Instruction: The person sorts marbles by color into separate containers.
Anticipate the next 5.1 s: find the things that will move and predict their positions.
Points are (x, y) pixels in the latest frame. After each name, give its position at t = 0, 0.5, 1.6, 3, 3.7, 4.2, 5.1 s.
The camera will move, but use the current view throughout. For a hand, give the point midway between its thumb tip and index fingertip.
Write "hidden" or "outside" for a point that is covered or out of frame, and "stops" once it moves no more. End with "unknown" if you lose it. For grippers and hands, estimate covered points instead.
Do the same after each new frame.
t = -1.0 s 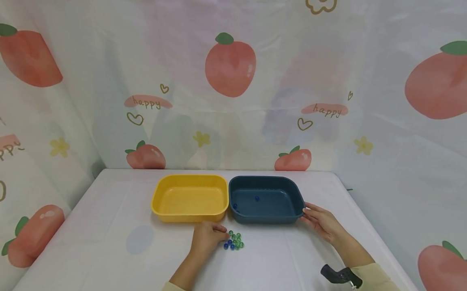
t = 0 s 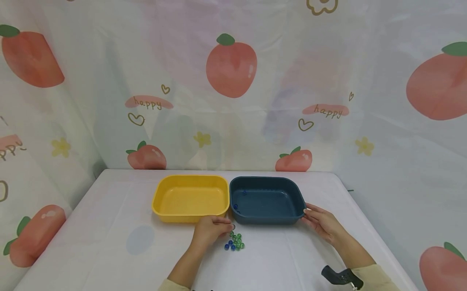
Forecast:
blue marble: (233, 225) (234, 211) (237, 204) hidden hidden hidden hidden
left hand: (241, 224) (241, 212) (244, 203) (242, 212) (235, 229) (232, 240) (237, 247)

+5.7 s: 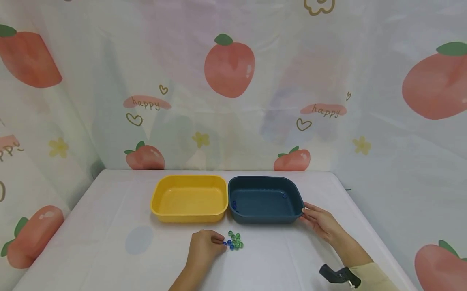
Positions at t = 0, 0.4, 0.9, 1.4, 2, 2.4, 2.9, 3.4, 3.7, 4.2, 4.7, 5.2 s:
blue marble: (225, 243) (224, 241) (226, 235) (229, 228) (231, 218) (233, 211) (234, 206) (236, 204) (236, 204) (236, 204) hidden hidden
left hand: (234, 244) (234, 242) (235, 236) (237, 228) (239, 219) (241, 213) (241, 207) (244, 205) (244, 205) (244, 205) (244, 206) (244, 210)

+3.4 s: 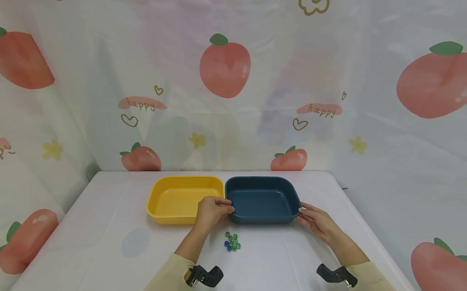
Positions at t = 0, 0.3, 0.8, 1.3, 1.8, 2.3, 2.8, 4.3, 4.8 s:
left hand: (241, 205) (241, 205) (241, 206) (241, 207) (241, 210) (238, 219) (234, 230) (236, 242) (235, 242)

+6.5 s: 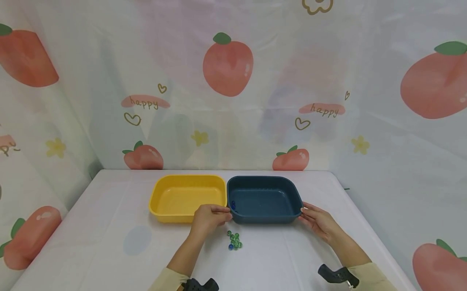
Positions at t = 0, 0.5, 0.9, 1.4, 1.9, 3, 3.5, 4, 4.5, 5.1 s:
left hand: (239, 213) (240, 206) (241, 204) (242, 205) (242, 206) (240, 210) (236, 220) (234, 234) (238, 242) (240, 245)

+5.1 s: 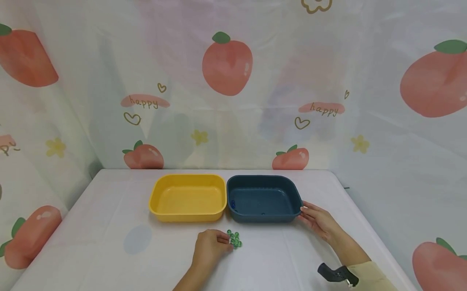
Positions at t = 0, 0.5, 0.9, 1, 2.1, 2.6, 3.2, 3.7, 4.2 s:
blue marble: (231, 244) (231, 243) (229, 242) (229, 242) (228, 227) (229, 213) (232, 204) stops
left hand: (240, 244) (240, 245) (239, 244) (239, 244) (236, 226) (237, 214) (240, 205) stops

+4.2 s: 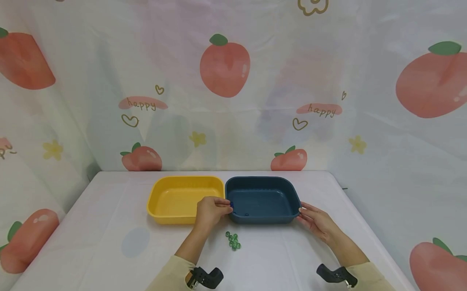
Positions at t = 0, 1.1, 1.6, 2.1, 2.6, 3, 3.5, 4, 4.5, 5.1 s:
left hand: (240, 206) (211, 196) (175, 191) (148, 192) (155, 198) stops
right hand: (307, 206) (307, 205) (307, 205) (307, 205) (308, 205) (308, 206) (307, 205) (303, 218) (277, 228) (261, 233)

